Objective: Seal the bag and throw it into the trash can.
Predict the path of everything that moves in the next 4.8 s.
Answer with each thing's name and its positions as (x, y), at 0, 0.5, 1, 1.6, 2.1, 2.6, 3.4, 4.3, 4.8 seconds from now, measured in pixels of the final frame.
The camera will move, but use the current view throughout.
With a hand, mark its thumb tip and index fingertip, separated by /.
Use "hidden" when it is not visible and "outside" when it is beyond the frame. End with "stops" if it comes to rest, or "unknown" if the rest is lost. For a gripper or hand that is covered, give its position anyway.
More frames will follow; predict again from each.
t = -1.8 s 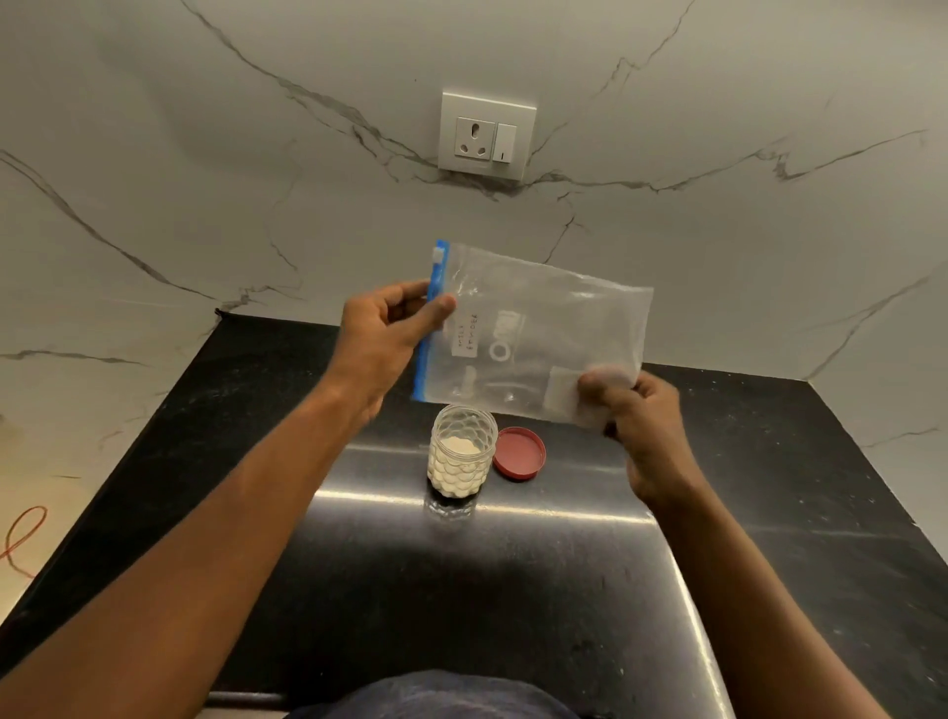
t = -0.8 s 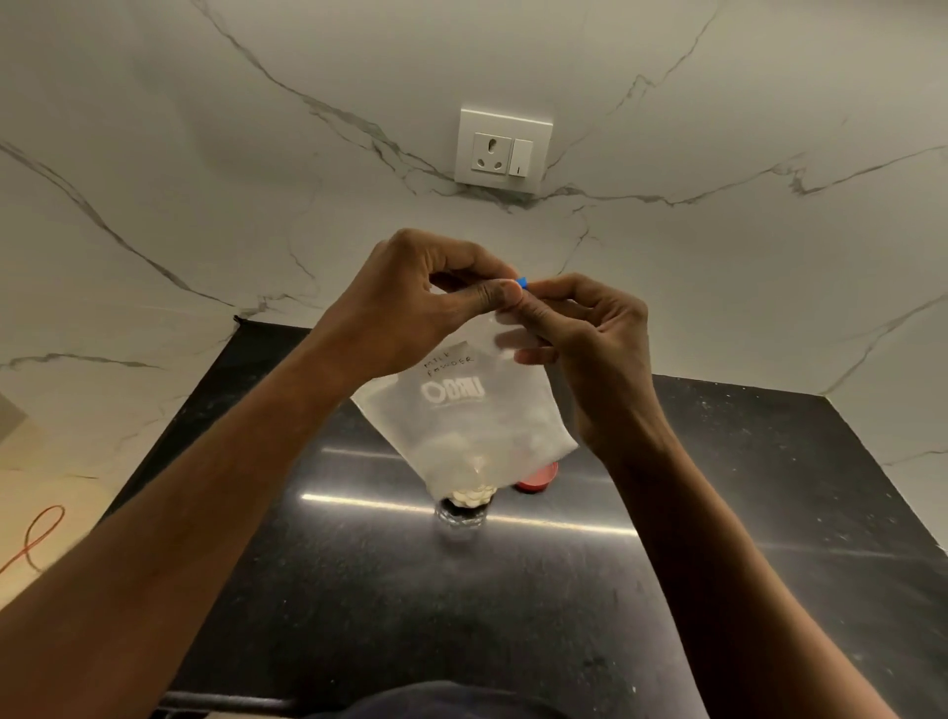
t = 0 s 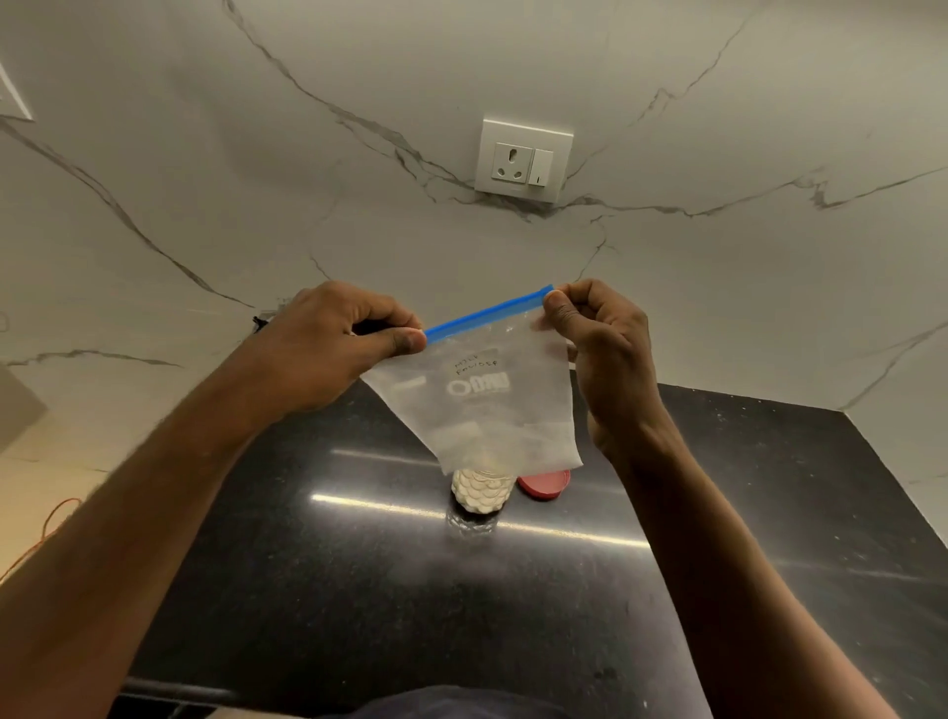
clear zip bag with blue seal: (483, 388) (476, 380) (462, 391) (471, 435) (482, 424) (480, 427) (480, 438) (476, 444) (371, 478)
left hand: (427, 336)/(432, 341) (416, 343)/(404, 303) (422, 384)/(430, 358) (417, 383)/(447, 412) (439, 430)/(443, 395) (442, 440)/(441, 401) (463, 416)/(469, 423) (461, 449)/(461, 420) (313, 477)/(308, 470)
right hand: (554, 296)/(541, 307) (569, 292)/(553, 303) (515, 404)/(509, 372) (547, 432)/(532, 439) (513, 446)/(509, 415) (520, 444)/(513, 421) (494, 434)/(493, 416) (505, 426)/(499, 417) (402, 486)/(403, 473)

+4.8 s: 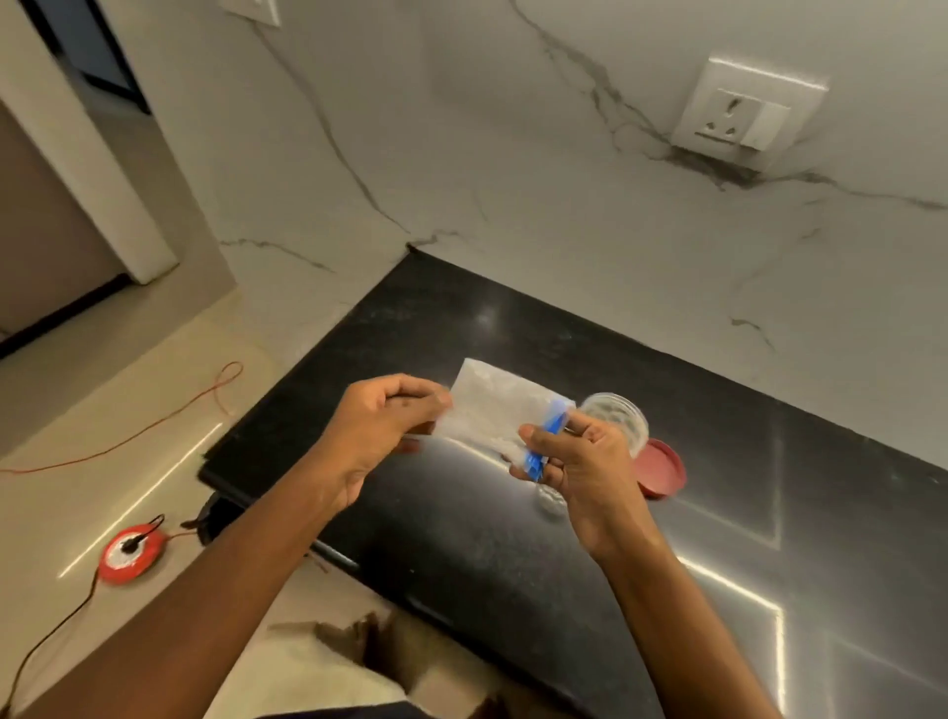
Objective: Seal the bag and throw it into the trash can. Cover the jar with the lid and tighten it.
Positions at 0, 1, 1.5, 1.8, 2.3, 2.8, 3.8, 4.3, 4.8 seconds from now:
clear zip bag with blue seal: (504, 415) (142, 474) (251, 522) (253, 510) (101, 465) hidden hidden hidden hidden
red jar lid: (658, 468) (658, 468) (658, 468) (658, 468) (658, 468) (658, 468) (651, 468) (698, 418) (617, 424)
clear textured jar of white powder: (604, 430) (604, 430) (604, 430) (604, 430) (604, 430) (604, 430) (604, 430) (611, 438) (601, 449)
left hand: (447, 398)/(443, 391) (71, 477)/(75, 471) (185, 528)/(186, 527) (179, 532)/(181, 530) (72, 470)/(82, 464) (163, 440)/(169, 430) (615, 488)/(584, 392) (622, 483)/(609, 414) (624, 483)/(609, 410)
right hand: (524, 433)/(529, 421) (166, 481)/(175, 482) (264, 523)/(279, 517) (265, 525)/(295, 516) (137, 455)/(144, 446) (181, 406)/(183, 403) (643, 505)/(637, 435) (662, 430)/(711, 394) (604, 463)/(608, 394)

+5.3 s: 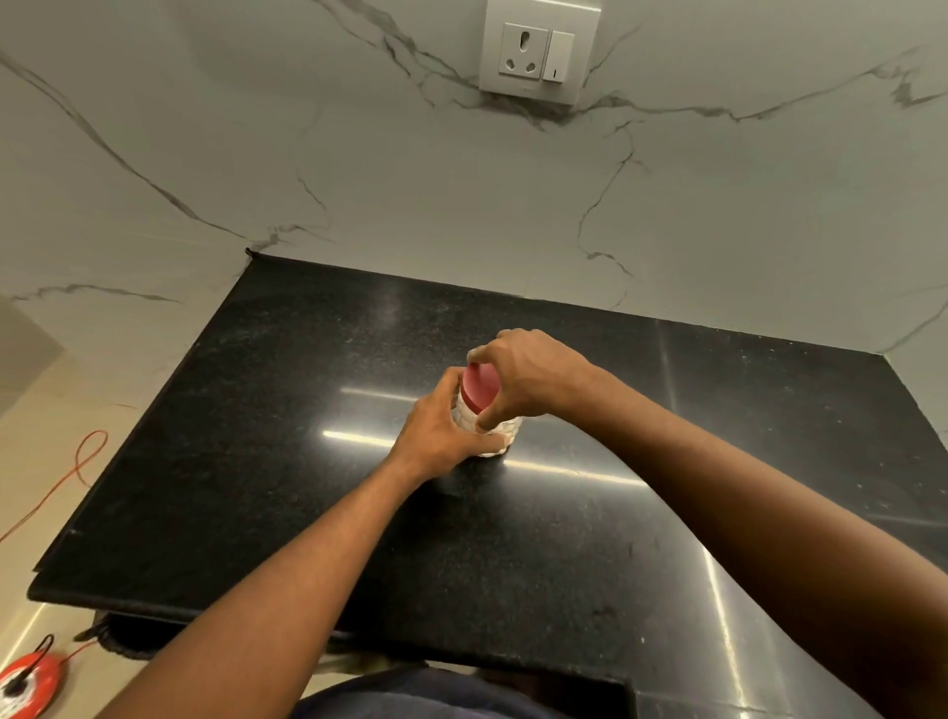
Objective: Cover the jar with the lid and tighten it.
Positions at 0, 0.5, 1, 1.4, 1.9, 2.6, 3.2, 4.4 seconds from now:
right hand: (471, 423)/(468, 355) (515, 417)/(455, 371) (486, 427)/(457, 358) (477, 426)/(473, 354) (448, 403)/(508, 367) (479, 424)/(449, 371) (489, 424)/(451, 389) (467, 415)/(471, 360)

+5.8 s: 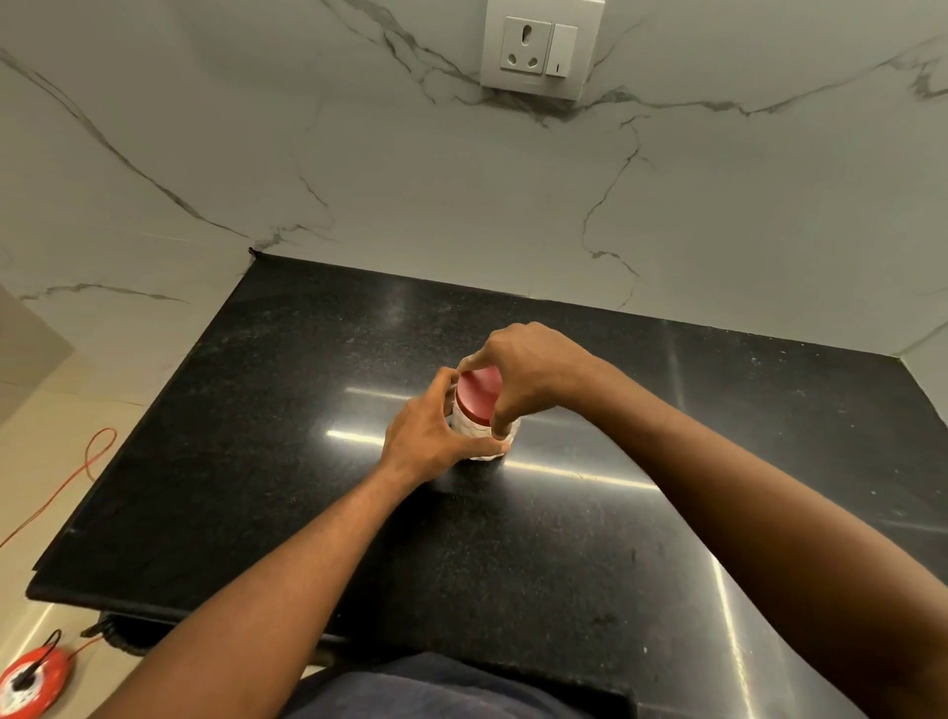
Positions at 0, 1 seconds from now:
red jar lid: (484, 393) (440, 329)
clear textured jar of white powder: (483, 424) (435, 362)
left hand: (509, 447)/(473, 378) (442, 392)/(423, 319)
right hand: (489, 425)/(456, 362) (444, 380)/(467, 321)

